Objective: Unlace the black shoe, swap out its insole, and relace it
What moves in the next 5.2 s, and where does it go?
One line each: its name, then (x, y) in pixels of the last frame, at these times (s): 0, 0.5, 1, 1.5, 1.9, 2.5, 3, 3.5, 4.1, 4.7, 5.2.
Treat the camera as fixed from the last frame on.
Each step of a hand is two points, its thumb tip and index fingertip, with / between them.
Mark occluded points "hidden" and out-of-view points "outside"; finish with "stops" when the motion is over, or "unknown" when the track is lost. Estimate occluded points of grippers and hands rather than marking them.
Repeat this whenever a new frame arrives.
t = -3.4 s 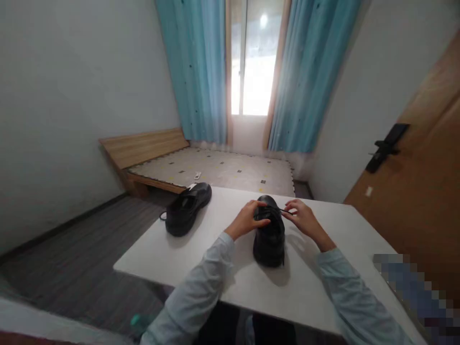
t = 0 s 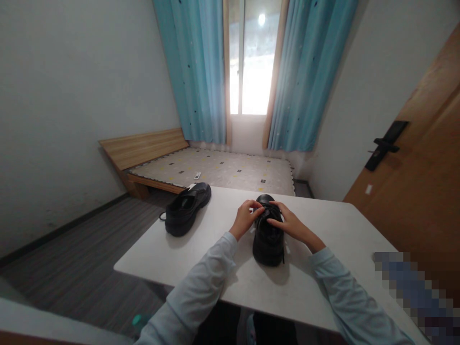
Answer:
left hand: (263, 209)/(262, 208) (261, 207)/(261, 207) (261, 207)/(261, 208) (263, 212)/(261, 209) (262, 207)/(258, 208) (261, 210)/(262, 210) (259, 208)/(262, 204) (258, 207)/(260, 205) (260, 210)/(261, 207) (252, 208)/(252, 207) (250, 201)/(248, 201)

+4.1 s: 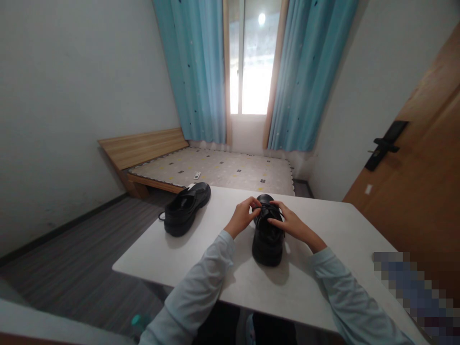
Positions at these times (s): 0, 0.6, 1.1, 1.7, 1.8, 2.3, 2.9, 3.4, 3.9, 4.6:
black shoelace: (262, 207) (260, 206) (257, 205) (257, 203) (257, 203) (256, 203) (258, 208) (268, 207) (273, 208) (274, 208)
left hand: (260, 210)/(261, 207) (252, 207)/(251, 206) (250, 201)/(248, 201) (252, 199)/(249, 199) (251, 199)/(249, 199) (249, 198)/(248, 198) (256, 201)/(256, 207) (260, 208)/(263, 201) (265, 214)/(265, 202) (265, 215)/(265, 201)
right hand: (269, 219)/(269, 204) (269, 220)/(270, 204) (269, 220)/(270, 204) (269, 220)/(270, 203) (269, 219)/(270, 203) (270, 219)/(270, 203) (269, 219)/(270, 203) (278, 206)/(276, 204) (277, 206)/(278, 208) (277, 205)/(278, 208)

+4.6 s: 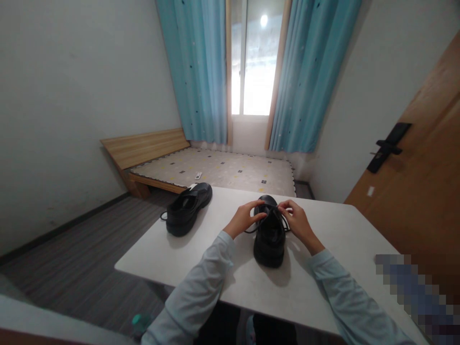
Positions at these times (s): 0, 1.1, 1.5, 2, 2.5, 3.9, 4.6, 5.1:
black shoelace: (275, 209) (279, 207) (280, 209) (282, 210) (284, 210) (285, 209) (275, 208) (266, 206)
left hand: (266, 216)/(266, 202) (262, 213)/(266, 203) (259, 207)/(265, 204) (268, 219)/(264, 203) (268, 219)/(265, 203) (268, 219)/(264, 203) (258, 206)/(258, 205) (260, 207)/(260, 207)
right hand: (278, 206)/(279, 209) (281, 205)/(285, 201) (286, 206)/(283, 202) (280, 209)/(284, 212) (294, 208)/(297, 210) (293, 206)/(286, 202) (278, 209)/(273, 208) (271, 218)/(271, 210)

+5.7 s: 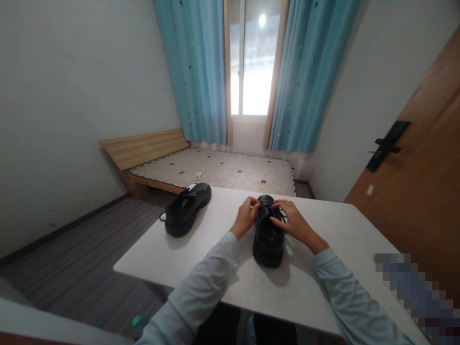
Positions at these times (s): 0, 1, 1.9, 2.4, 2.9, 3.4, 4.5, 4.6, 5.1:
black shoelace: (264, 206) (263, 206) (261, 206) (258, 205) (255, 199) (259, 198) (290, 209) (290, 209) (286, 203)
left hand: (259, 204)/(259, 206) (259, 207)/(259, 206) (258, 208)/(258, 206) (253, 207)/(254, 206) (249, 195)/(247, 196) (253, 196)/(252, 196) (269, 218)/(264, 198) stops
right hand: (271, 217)/(271, 209) (272, 217)/(272, 204) (272, 217)/(273, 202) (272, 217)/(273, 202) (273, 217)/(273, 202) (271, 216)/(271, 201) (280, 206)/(277, 203) (280, 206)/(278, 202) (295, 197)/(294, 193)

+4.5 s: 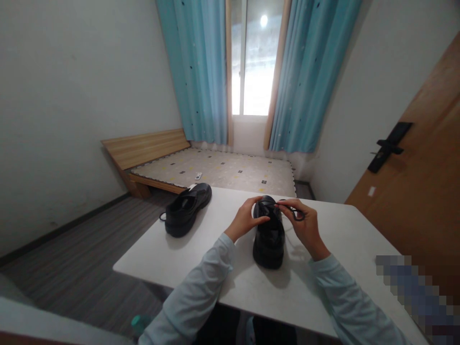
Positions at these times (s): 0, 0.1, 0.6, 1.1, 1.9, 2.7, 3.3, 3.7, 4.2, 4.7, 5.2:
black shoelace: (290, 210) (290, 210) (287, 204) (288, 206) (268, 204) (266, 203) (260, 202) (256, 204) (249, 207) (243, 195) (237, 193)
left hand: (270, 219)/(264, 198) (269, 219)/(264, 199) (269, 219)/(264, 201) (257, 207)/(259, 202) (259, 205)/(258, 205) (256, 203)/(255, 204) (255, 199)/(254, 201) (253, 205)/(254, 203) (243, 211)/(245, 212) (232, 195)/(233, 197) (227, 184)/(229, 188)
right hand: (280, 207)/(278, 204) (280, 207)/(278, 203) (296, 198)/(295, 194) (298, 199)/(300, 195) (268, 218)/(265, 206) (271, 217)/(261, 209) (274, 217)/(262, 209) stops

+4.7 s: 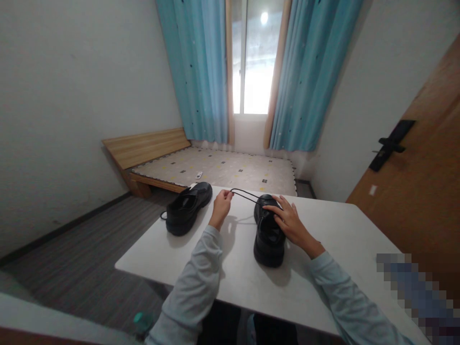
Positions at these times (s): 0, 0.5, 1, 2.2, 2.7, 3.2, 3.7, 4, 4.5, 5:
black shoelace: (243, 194) (237, 191) (244, 204) (240, 202) (243, 206) (238, 202) (232, 208) (227, 210) (215, 213) (215, 213)
left hand: (232, 193)/(233, 195) (227, 182)/(228, 187) (244, 197)/(243, 195) (235, 185)/(237, 193) (252, 207)/(248, 202) (240, 202)/(237, 204) (230, 190)/(227, 194) (224, 197)/(223, 194) (249, 204)/(251, 198) (273, 227)/(272, 197)

